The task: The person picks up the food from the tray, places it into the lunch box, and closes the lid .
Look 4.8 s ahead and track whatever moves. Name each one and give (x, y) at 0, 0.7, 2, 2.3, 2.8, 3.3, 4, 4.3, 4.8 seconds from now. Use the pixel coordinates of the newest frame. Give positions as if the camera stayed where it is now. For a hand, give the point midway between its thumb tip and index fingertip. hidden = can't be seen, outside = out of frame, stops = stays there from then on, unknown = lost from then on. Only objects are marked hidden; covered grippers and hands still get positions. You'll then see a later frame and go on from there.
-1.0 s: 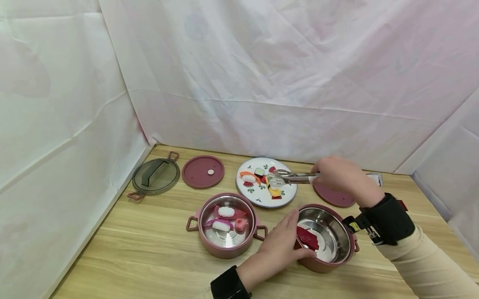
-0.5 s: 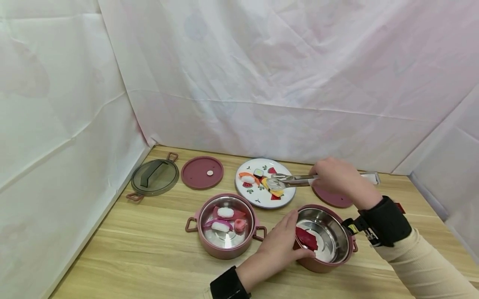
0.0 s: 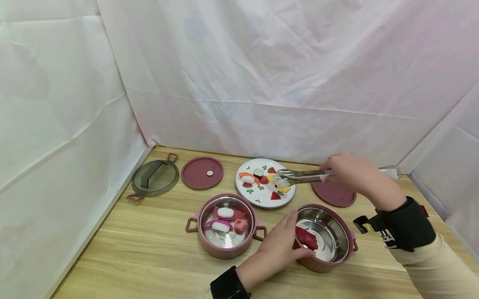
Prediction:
metal tongs with white grips: (320, 176) (359, 195) (370, 227) (370, 228) (371, 221) (360, 199) (323, 173) (308, 167) (297, 170)
yellow egg sushi: (280, 183) (308, 199) (325, 235) stops
right hand: (324, 179) (370, 201) (378, 232) (379, 233) (385, 228) (369, 206) (327, 178) (311, 170) (300, 172)

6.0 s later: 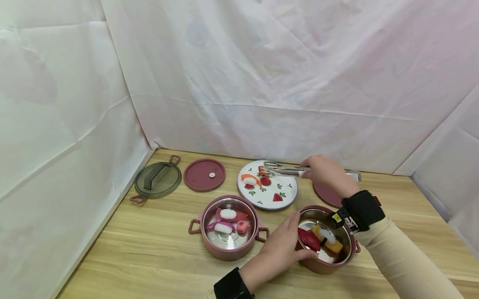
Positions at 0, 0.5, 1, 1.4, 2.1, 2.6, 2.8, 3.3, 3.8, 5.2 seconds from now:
metal tongs with white grips: (301, 172) (317, 167) (346, 171) (377, 203) (384, 241) (383, 245) (382, 245) (382, 245) (382, 243) (320, 182)
maki roll with green centre: (265, 172) (276, 165) (294, 165) (315, 197) (327, 245) (328, 252) stops
right hand: (302, 173) (321, 169) (355, 174) (390, 207) (398, 246) (394, 251) (394, 252) (394, 253) (393, 251) (319, 185)

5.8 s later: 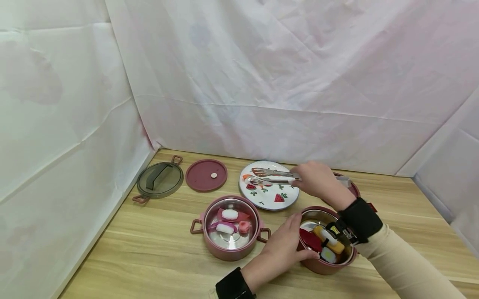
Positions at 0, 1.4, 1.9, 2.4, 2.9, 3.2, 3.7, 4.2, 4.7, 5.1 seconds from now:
metal tongs with white grips: (288, 177) (350, 189) (381, 217) (376, 227) (367, 227) (366, 232) (376, 222) (353, 200) (337, 198) (331, 200)
orange shrimp sushi: (252, 180) (295, 179) (315, 205) (315, 220) (311, 223) (309, 229) (312, 233) stops
right hand: (292, 181) (360, 194) (399, 219) (391, 230) (381, 232) (378, 238) (387, 224) (365, 205) (345, 202) (338, 205)

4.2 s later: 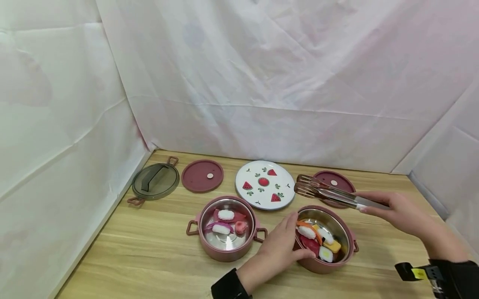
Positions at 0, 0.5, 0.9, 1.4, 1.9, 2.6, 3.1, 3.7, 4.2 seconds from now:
metal tongs with white grips: (349, 199) (332, 195) (325, 197) (322, 196) (320, 199) (316, 193) stops
right hand: (360, 203) (340, 201) (334, 204) (329, 203) (323, 206) (342, 191) (350, 193) (357, 200) unknown

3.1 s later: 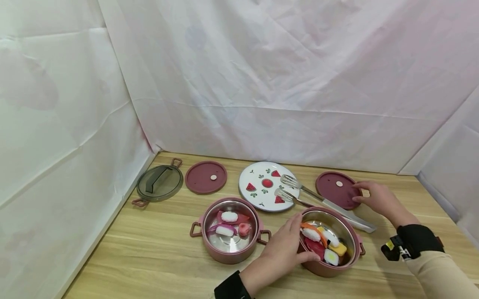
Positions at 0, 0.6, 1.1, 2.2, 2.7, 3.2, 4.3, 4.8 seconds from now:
large maroon lid: (338, 190) (339, 191) hidden (334, 220) (333, 229) (331, 234) (331, 237) (330, 239)
right hand: (356, 194) (364, 201) unknown

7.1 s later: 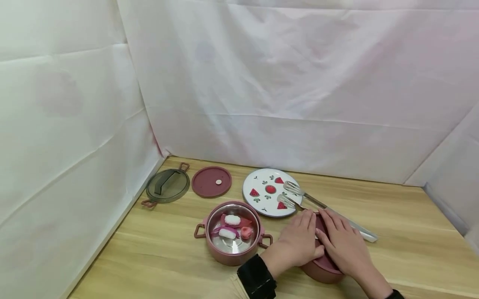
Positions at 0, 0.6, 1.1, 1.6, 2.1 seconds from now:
left hand: (321, 232) (323, 232) (319, 225) (281, 209) (225, 184)
right hand: (318, 221) (319, 222) (314, 217) (294, 206) (271, 209)

